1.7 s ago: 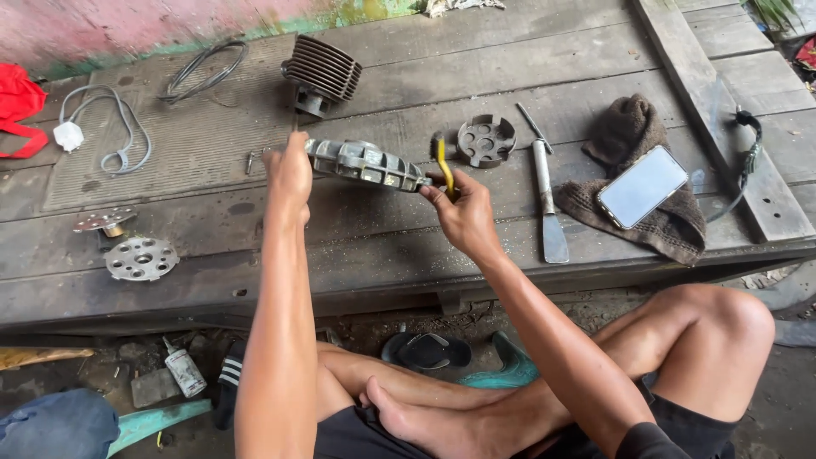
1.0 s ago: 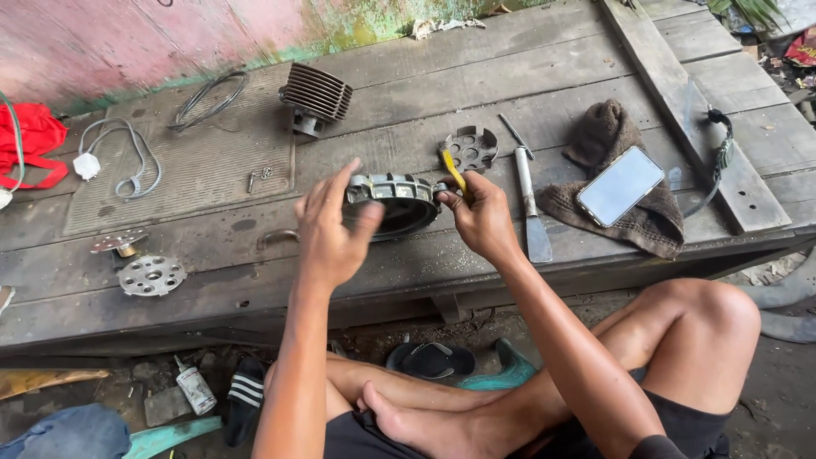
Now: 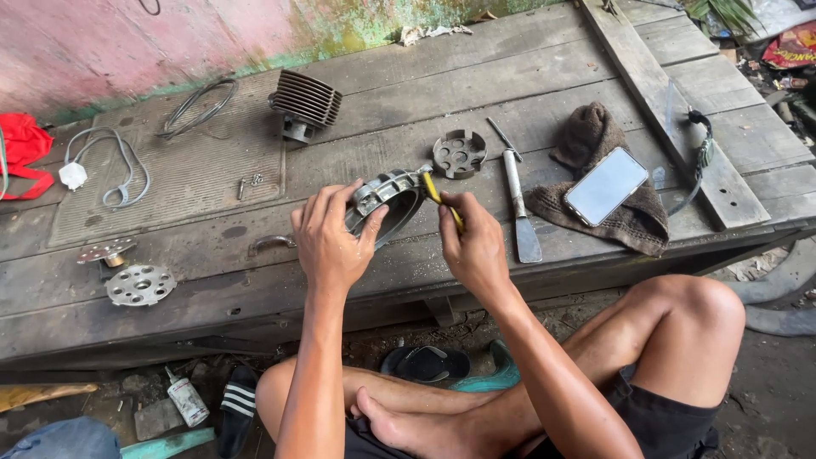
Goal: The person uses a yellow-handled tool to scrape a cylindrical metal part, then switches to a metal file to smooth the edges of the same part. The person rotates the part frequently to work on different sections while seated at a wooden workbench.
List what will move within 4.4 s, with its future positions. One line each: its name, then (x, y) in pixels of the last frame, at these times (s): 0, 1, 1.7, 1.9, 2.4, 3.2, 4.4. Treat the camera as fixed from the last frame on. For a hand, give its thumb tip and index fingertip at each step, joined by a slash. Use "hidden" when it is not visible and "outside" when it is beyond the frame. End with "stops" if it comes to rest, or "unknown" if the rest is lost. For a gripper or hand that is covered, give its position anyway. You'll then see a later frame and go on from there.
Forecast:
ribbed round metal housing: (386, 201) (389, 204) (392, 202) (393, 200) (396, 203) (399, 204) (408, 221)
yellow-handled knife tool: (439, 199) (440, 176) (509, 243) stops
scraper with long tubular metal handle: (520, 207) (520, 207) (520, 207) (511, 197) (489, 169) (511, 33) (527, 83)
left hand: (389, 208)/(361, 186) (386, 210)/(361, 198) (390, 211)/(362, 194) (383, 213)/(370, 184) (384, 223)/(378, 189) (407, 221)/(381, 192) (417, 243)/(393, 212)
right hand: (441, 211)/(439, 203) (444, 193)/(442, 184) (486, 213)/(496, 197) (510, 227)/(533, 218) (492, 202)/(494, 206) (462, 194)/(455, 191) (443, 209)/(440, 224)

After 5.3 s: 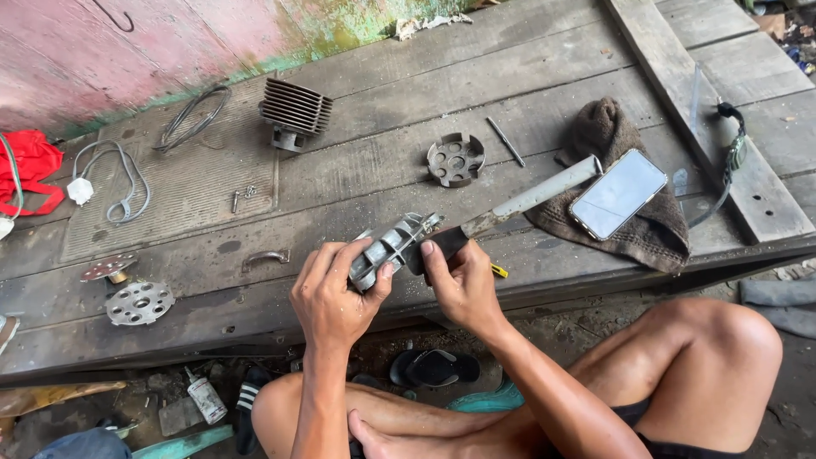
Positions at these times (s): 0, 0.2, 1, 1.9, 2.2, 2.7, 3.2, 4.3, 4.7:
scraper with long tubular metal handle: (507, 210) (511, 213) (515, 215) (497, 208) (487, 253) (488, 240) (490, 236) (508, 212) (505, 213)
right hand: (428, 243)/(426, 265) (432, 242)/(428, 265) (433, 242)/(426, 262) (417, 252)/(415, 260) (417, 259)/(415, 259) (421, 249)/(417, 247) (419, 254)/(413, 253) (433, 241)/(422, 270) (435, 241)/(425, 267)

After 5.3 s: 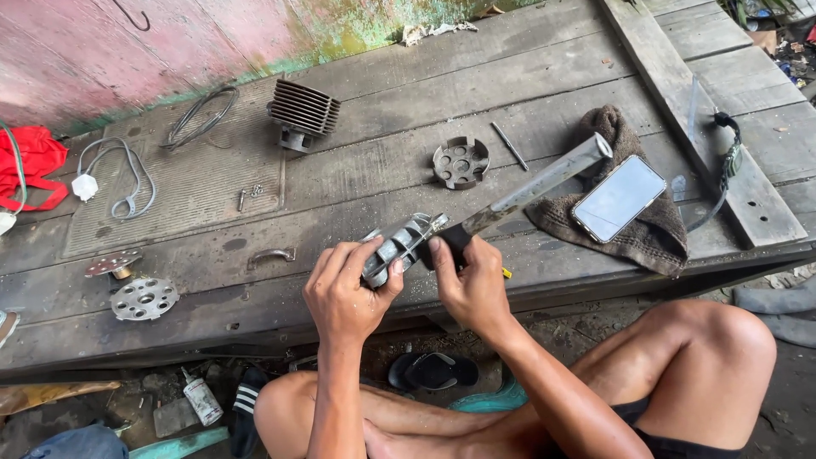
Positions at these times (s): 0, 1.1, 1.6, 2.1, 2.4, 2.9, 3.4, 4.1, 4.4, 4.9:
scraper with long tubular metal handle: (516, 200) (519, 200) (520, 200) (519, 202) (513, 207) (505, 209) (523, 205) (522, 221) (531, 214) (528, 208)
left hand: (401, 261)/(382, 243) (379, 250)/(371, 235) (383, 253)/(372, 236) (382, 254)/(371, 236) (382, 255)/(371, 238) (382, 254)/(371, 238) (364, 252)/(369, 240) stops
right hand: (439, 241)/(434, 258) (449, 230)/(447, 247) (445, 231)/(443, 251) (445, 231)/(443, 249) (439, 234)/(437, 245) (437, 238)/(433, 242) (449, 234)/(442, 246) (443, 237)/(439, 252) (458, 228)/(453, 240) (451, 227)/(445, 237)

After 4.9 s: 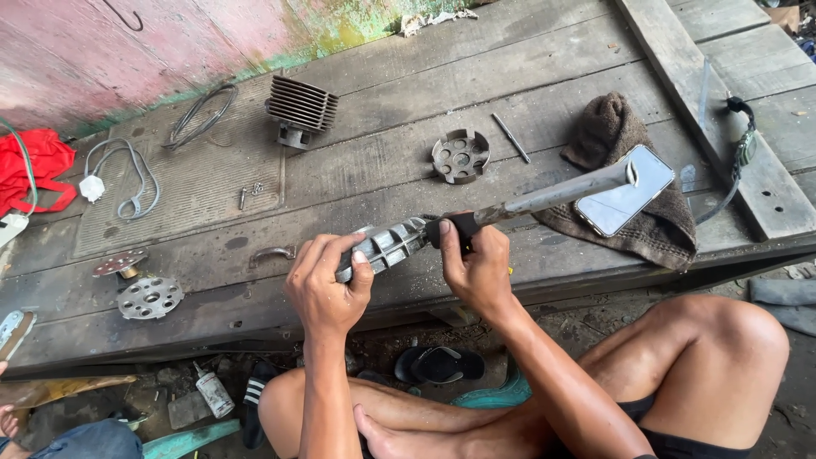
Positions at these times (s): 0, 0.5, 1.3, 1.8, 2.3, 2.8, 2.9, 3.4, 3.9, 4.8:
scraper with long tubular metal handle: (527, 204) (526, 205) (524, 205) (523, 206) (507, 223) (508, 199) (507, 205) (498, 213) (500, 235) (502, 223)
right hand: (447, 224)/(442, 234) (448, 225)/(443, 234) (443, 228)/(437, 240) (443, 232)/(437, 243) (431, 237)/(428, 242) (434, 236)/(433, 250) (434, 235)/(430, 240) (430, 241)/(423, 237) stops

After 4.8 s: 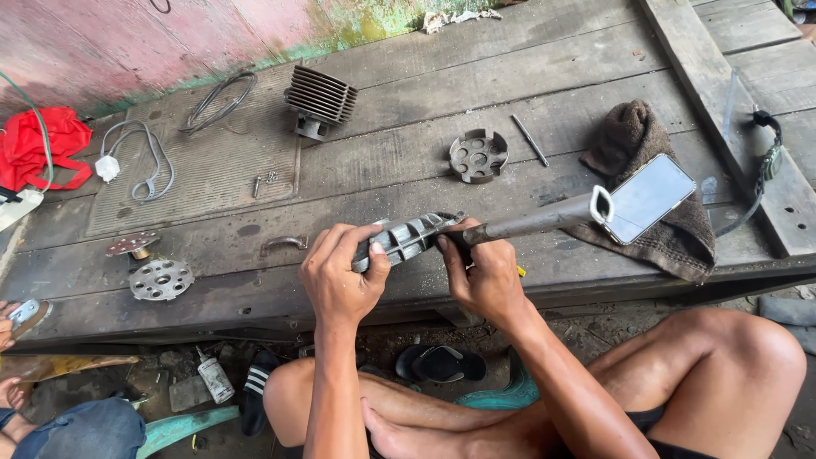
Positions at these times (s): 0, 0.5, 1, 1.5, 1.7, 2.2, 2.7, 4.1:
scraper with long tubular metal handle: (523, 224) (523, 225) (541, 214) (532, 217) (531, 223) (521, 219) (526, 209) (531, 201)
right hand: (444, 239)/(438, 237) (438, 244)/(430, 241) (459, 233)/(451, 235) (452, 243)/(446, 244) (453, 242)/(447, 243) (444, 237)/(439, 237) (441, 238)/(433, 241) (449, 219)/(443, 246)

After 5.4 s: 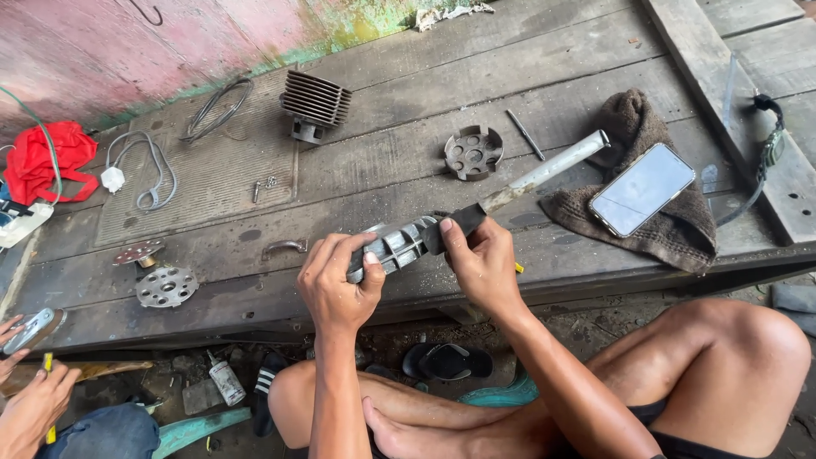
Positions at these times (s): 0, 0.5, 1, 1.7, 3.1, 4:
ribbed round metal housing: (395, 247) (396, 244) (396, 241) (403, 235) (415, 229) (421, 229)
scraper with long tubular metal handle: (518, 189) (522, 194) (518, 204) (498, 247) (501, 167) (492, 138)
left hand: (371, 252)/(374, 241) (368, 250)/(373, 237) (368, 248)/(373, 235) (379, 247)/(380, 233) (398, 221)/(393, 223) (391, 213)/(391, 230)
right hand: (446, 215)/(445, 245) (440, 218)/(434, 243) (434, 230)/(431, 254) (428, 245)/(423, 242) (445, 218)/(445, 213) (448, 219)/(463, 223)

